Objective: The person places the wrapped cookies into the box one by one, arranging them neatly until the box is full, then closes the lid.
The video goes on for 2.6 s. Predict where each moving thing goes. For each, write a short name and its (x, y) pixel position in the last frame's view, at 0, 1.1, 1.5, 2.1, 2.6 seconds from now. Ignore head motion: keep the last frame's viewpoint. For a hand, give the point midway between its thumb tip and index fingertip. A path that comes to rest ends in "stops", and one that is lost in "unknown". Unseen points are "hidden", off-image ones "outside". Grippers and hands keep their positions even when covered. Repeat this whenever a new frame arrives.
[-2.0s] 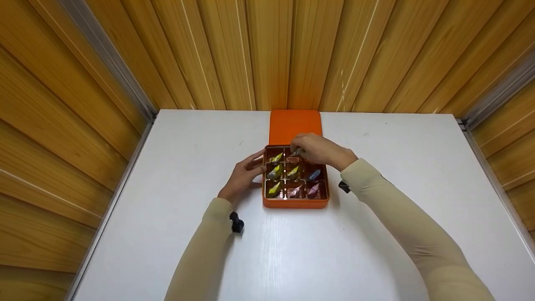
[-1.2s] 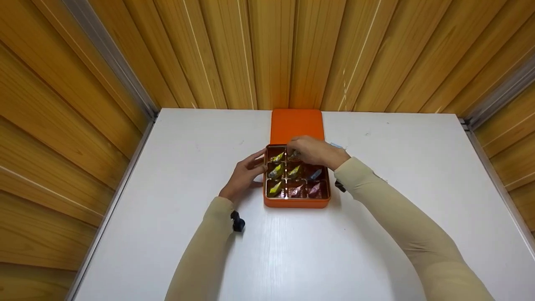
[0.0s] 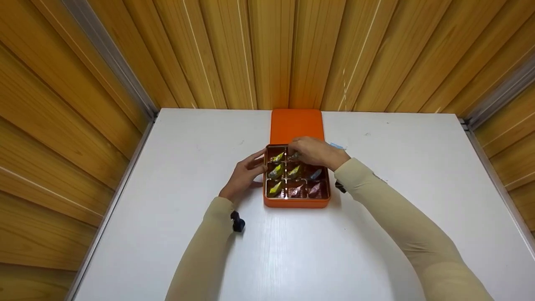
right hand: (297, 160) (301, 158) (306, 154) (314, 148) (320, 146)

